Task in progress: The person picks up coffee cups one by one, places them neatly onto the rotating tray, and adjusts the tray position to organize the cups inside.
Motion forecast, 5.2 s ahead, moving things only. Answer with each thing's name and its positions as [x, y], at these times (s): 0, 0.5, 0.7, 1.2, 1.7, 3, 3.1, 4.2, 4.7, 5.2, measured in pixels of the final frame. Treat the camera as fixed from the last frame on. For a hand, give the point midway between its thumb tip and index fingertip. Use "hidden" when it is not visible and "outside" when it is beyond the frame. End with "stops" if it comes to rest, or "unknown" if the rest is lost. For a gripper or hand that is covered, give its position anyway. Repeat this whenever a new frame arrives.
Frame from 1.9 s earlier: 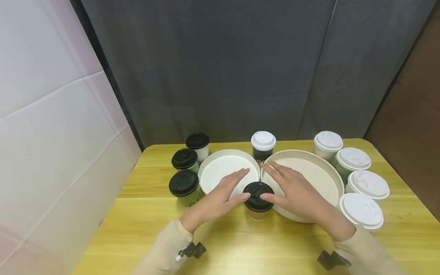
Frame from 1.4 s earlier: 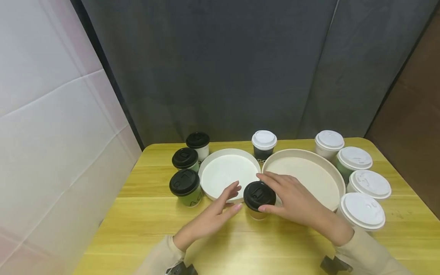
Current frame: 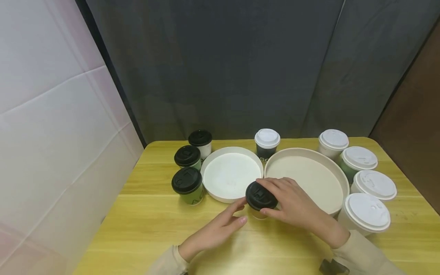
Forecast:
brown coffee cup with black lid: [261, 199] [261, 199] [261, 198] [260, 193] [255, 186] [237, 176] [236, 176] hidden [232, 180] [231, 180]
left hand: [237, 204] [237, 203] [238, 202] [237, 199] [231, 193] [218, 186] [217, 186] [215, 190] stops
right hand: [249, 195] [250, 193] [250, 192] [249, 187] [243, 181] [226, 173] [225, 174] unknown

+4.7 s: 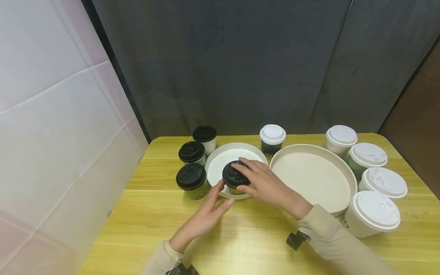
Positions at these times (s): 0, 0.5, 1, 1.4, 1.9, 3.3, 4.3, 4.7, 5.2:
brown coffee cup with black lid: [236, 177] [236, 177] [235, 178] [235, 178] [236, 178] [236, 178] [226, 177] [222, 176] [221, 174]
left hand: [219, 187] [218, 186] [217, 186] [215, 188] [224, 204] [254, 211] [240, 213] [231, 212] [224, 210]
right hand: [225, 176] [225, 175] [224, 175] [225, 173] [237, 164] [256, 185] [249, 189] [247, 190] [245, 191]

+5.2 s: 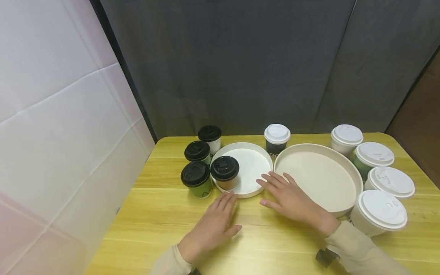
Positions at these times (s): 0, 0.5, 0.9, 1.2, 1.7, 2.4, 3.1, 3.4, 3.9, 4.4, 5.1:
brown coffee cup with black lid: [225, 173] [225, 172] [225, 172] [225, 172] [225, 172] [221, 167] [220, 165] [220, 165] [219, 164] [219, 163] hidden
left hand: [229, 208] [226, 206] [236, 205] [249, 206] [251, 209] [239, 211] [229, 209] [227, 208] [224, 206] [222, 203] unknown

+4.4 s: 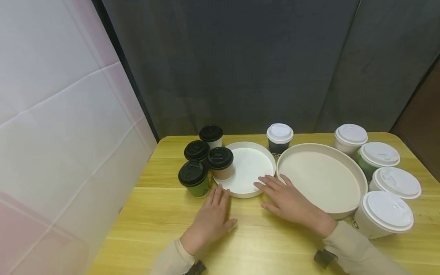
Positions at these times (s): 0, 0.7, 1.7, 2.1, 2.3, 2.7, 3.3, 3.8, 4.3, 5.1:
green coffee cup with black lid: [195, 179] [195, 179] [195, 179] [195, 179] [195, 178] [195, 178] [195, 177] [196, 177] [199, 178] [214, 176]

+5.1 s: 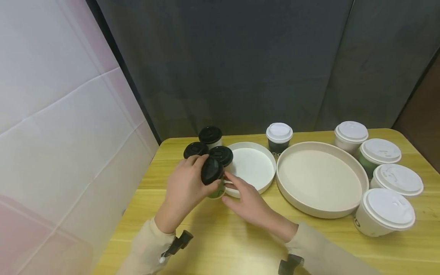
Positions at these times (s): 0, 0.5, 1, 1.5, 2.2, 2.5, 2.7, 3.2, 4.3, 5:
green coffee cup with black lid: [211, 176] [223, 174] [234, 171] [237, 170] [239, 172] [239, 173] stops
left hand: [204, 169] [216, 166] [226, 164] [230, 164] [233, 166] [233, 167] [232, 168] [232, 168] [250, 186] [256, 199]
right hand: [214, 182] [225, 180] [235, 177] [239, 178] [240, 179] [240, 180] [240, 180] [240, 181] [260, 177] [263, 186]

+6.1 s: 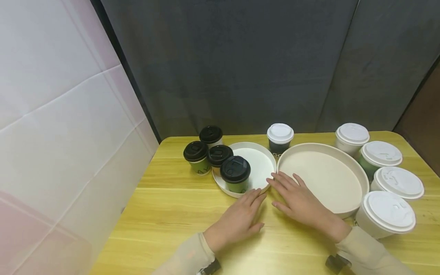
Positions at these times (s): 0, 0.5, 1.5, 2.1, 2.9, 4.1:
brown coffee cup with black lid: [220, 160] [221, 159] [223, 153] [226, 149] [231, 146] [236, 144]
green coffee cup with black lid: [236, 174] [233, 174] [226, 172] [223, 168] [220, 162] [220, 158]
left hand: [254, 207] [250, 209] [240, 208] [233, 205] [225, 201] [218, 199]

